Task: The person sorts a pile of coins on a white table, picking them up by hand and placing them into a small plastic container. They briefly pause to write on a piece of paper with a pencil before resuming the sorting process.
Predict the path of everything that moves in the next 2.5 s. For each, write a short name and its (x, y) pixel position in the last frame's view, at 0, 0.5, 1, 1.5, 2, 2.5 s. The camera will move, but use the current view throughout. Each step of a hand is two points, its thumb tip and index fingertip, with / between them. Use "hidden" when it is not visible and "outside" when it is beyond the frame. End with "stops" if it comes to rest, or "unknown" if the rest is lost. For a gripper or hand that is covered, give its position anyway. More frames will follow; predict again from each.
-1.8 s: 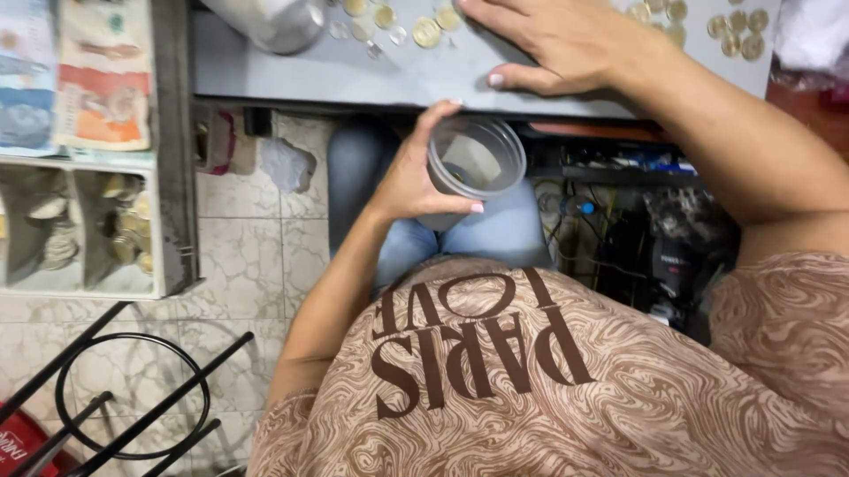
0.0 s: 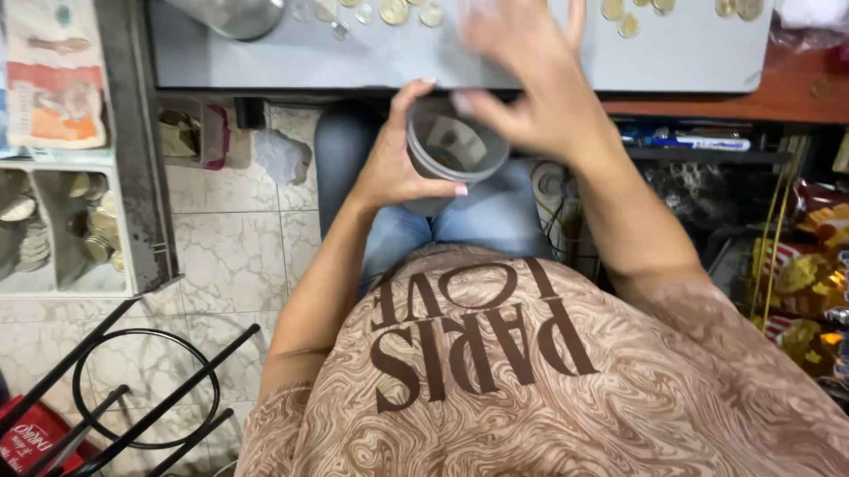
right hand: (468, 125)/(462, 73) (469, 129)/(469, 54) unknown

